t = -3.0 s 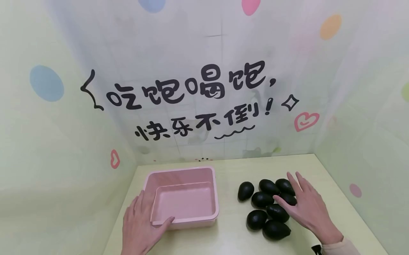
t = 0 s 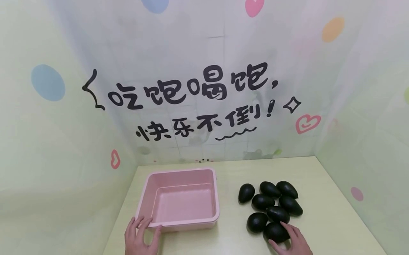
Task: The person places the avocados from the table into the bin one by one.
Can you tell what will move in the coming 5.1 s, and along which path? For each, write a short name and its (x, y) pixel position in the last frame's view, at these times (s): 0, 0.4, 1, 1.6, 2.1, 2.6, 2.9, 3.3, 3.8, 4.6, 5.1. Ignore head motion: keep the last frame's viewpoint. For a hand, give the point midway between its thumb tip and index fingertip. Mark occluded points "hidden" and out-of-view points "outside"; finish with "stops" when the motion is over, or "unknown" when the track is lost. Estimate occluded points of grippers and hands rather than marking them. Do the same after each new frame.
dark green avocado: (276, 232) (276, 232) (277, 234) (278, 235) (278, 232) (278, 230) (279, 229) (278, 227) (278, 222) (276, 215) (272, 212)
right hand: (268, 230) (268, 231) (269, 233) (270, 234) (270, 232) (269, 230) (269, 229) (269, 227) (268, 223) (267, 215) (263, 211)

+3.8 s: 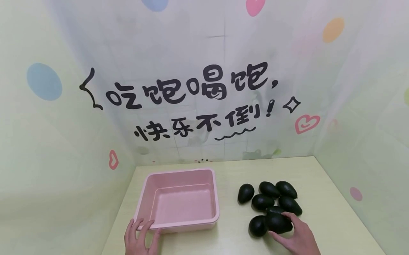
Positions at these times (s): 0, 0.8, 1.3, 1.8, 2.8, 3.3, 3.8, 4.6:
dark green avocado: (278, 222) (276, 215) (272, 213) (266, 206) (262, 202) (259, 200) (257, 198) (249, 198)
right hand: (268, 223) (267, 216) (263, 212) (258, 206) (255, 202) (251, 201) (249, 199) (242, 198)

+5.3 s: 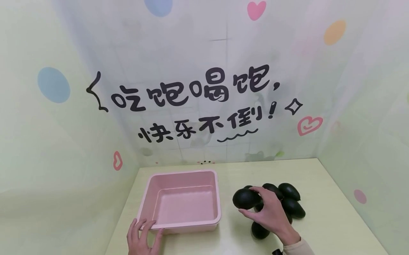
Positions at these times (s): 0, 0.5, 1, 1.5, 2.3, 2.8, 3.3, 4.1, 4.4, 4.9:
dark green avocado: (247, 199) (243, 200) (240, 202) (233, 201) (223, 202) (219, 202) (214, 202) (207, 204) (205, 206) (203, 205)
right hand: (239, 200) (236, 201) (232, 202) (225, 201) (215, 202) (211, 202) (206, 202) (199, 203) stops

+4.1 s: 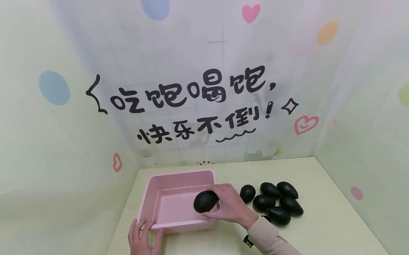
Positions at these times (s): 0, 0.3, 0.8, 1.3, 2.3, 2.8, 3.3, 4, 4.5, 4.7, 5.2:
right hand: (198, 202) (197, 203) (196, 202) (197, 200) (205, 196) (211, 193) (215, 193) (219, 193) (224, 195) (225, 195) (230, 195)

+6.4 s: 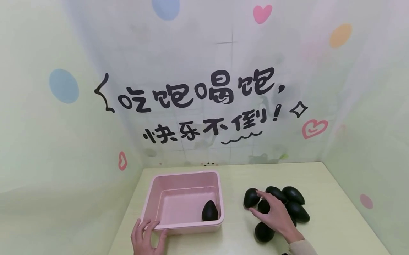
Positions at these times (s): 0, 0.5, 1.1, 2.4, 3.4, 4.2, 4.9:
right hand: (247, 200) (254, 201) (261, 203) (280, 205) (291, 208) stops

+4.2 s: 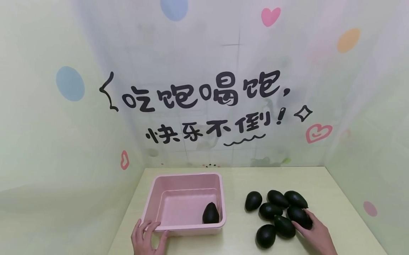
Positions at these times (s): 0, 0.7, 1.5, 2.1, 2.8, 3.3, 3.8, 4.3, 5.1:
dark green avocado: (300, 217) (302, 218) (301, 213) (296, 210) (293, 208) (291, 206) (289, 203) (287, 203) (279, 201)
right hand: (293, 214) (293, 215) (293, 211) (288, 209) (285, 207) (283, 204) (279, 202) (278, 201) (271, 199)

